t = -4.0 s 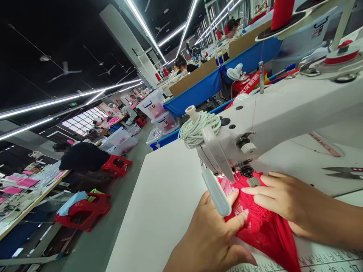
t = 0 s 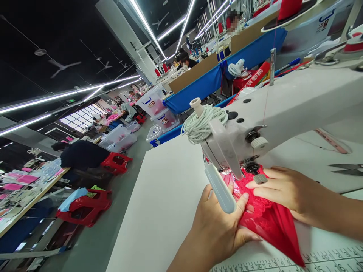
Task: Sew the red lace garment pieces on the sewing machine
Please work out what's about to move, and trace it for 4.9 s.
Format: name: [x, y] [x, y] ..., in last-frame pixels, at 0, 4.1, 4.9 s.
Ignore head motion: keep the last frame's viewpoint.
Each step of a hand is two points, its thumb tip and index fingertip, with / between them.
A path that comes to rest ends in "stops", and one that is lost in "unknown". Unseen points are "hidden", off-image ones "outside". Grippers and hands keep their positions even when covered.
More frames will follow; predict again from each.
red lace garment piece: [265, 215] [260, 205] [256, 206]
left hand: [267, 248]/[245, 194] [248, 210]/[242, 194] [232, 204]/[241, 205]
right hand: [277, 191]/[255, 199] [276, 196]/[251, 196] [266, 191]/[255, 200]

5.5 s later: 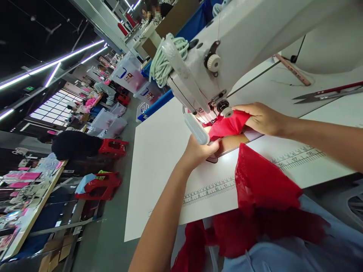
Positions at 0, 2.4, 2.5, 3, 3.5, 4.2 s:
red lace garment piece: [228, 125] [234, 141] [234, 141] [234, 142] [232, 141] [231, 140]
left hand: [222, 140]/[216, 142] [245, 168]/[223, 138] [245, 167]/[223, 138] [240, 164]/[221, 136] [240, 162]/[220, 133] [236, 161]/[220, 133]

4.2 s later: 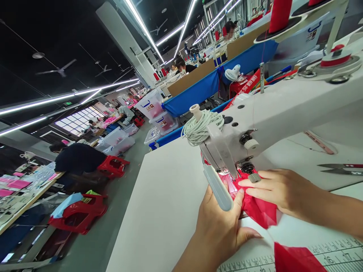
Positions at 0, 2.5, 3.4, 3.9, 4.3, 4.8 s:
red lace garment piece: [255, 202] [252, 201] [247, 195] [240, 190] [241, 190] [241, 183]
left hand: [268, 240]/[241, 189] [275, 251]/[245, 197] [256, 221]/[239, 191] [226, 199]/[241, 201] [241, 203]/[242, 200] [240, 197]/[245, 197]

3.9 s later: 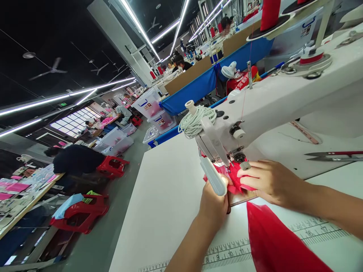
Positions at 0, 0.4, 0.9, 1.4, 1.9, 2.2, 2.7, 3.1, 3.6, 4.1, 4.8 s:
left hand: [221, 188]/[235, 188] [235, 191]/[236, 188] [234, 186]/[238, 185] [233, 188]/[238, 186] [239, 186]/[237, 187] [236, 184]/[235, 187] [234, 186]/[235, 182] [229, 188]/[236, 190] [248, 205]/[239, 190] [258, 221]/[238, 187] [258, 214]/[238, 184]
right hand: [250, 183]/[245, 188] [251, 182]/[243, 187] [243, 177]/[255, 189] [244, 184]/[244, 186] [244, 181]/[247, 188] [244, 182]/[245, 188] [244, 182]/[246, 190] [248, 185]/[247, 193] [255, 184]/[260, 197] [256, 185]/[260, 197] [255, 183]/[256, 193]

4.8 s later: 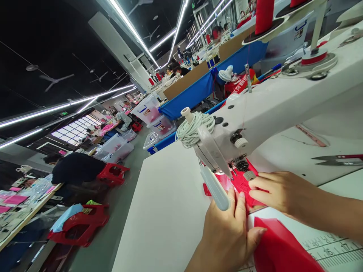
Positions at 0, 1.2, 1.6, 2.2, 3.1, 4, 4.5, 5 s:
red lace garment piece: [240, 184] [238, 183] [237, 182] [235, 179] [230, 175] [226, 178] stops
red lace garment piece: [279, 248] [279, 248] [279, 248] [278, 242] [271, 233] stops
left hand: [268, 232]/[243, 194] [262, 223]/[237, 189] [264, 229]/[237, 191] [268, 234]/[235, 187] [269, 236]/[236, 185] [257, 219]/[238, 191] [232, 207]/[238, 193] [230, 204]/[236, 189]
right hand: [262, 192]/[263, 204] [253, 192]/[256, 199] [255, 187]/[257, 196] [261, 185]/[251, 191] [257, 192]/[245, 200] [260, 191]/[242, 196] [263, 191]/[242, 195] [261, 190]/[250, 196]

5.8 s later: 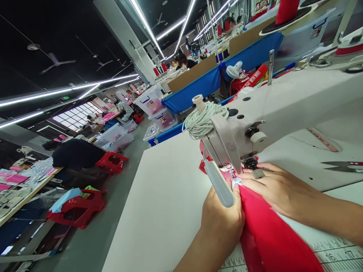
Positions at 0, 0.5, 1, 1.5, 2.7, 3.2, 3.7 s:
red lace garment piece: [223, 171] [207, 151] [168, 230] [174, 240] [173, 252] [186, 254] [190, 258]
red lace garment piece: [269, 233] [271, 238] [281, 263] outside outside outside outside
left hand: [233, 195]/[241, 194] [213, 181]/[216, 174] [195, 202]/[196, 197] [199, 182]/[200, 188] [202, 202]/[194, 215] [208, 189]/[210, 199] [209, 194]/[212, 202]

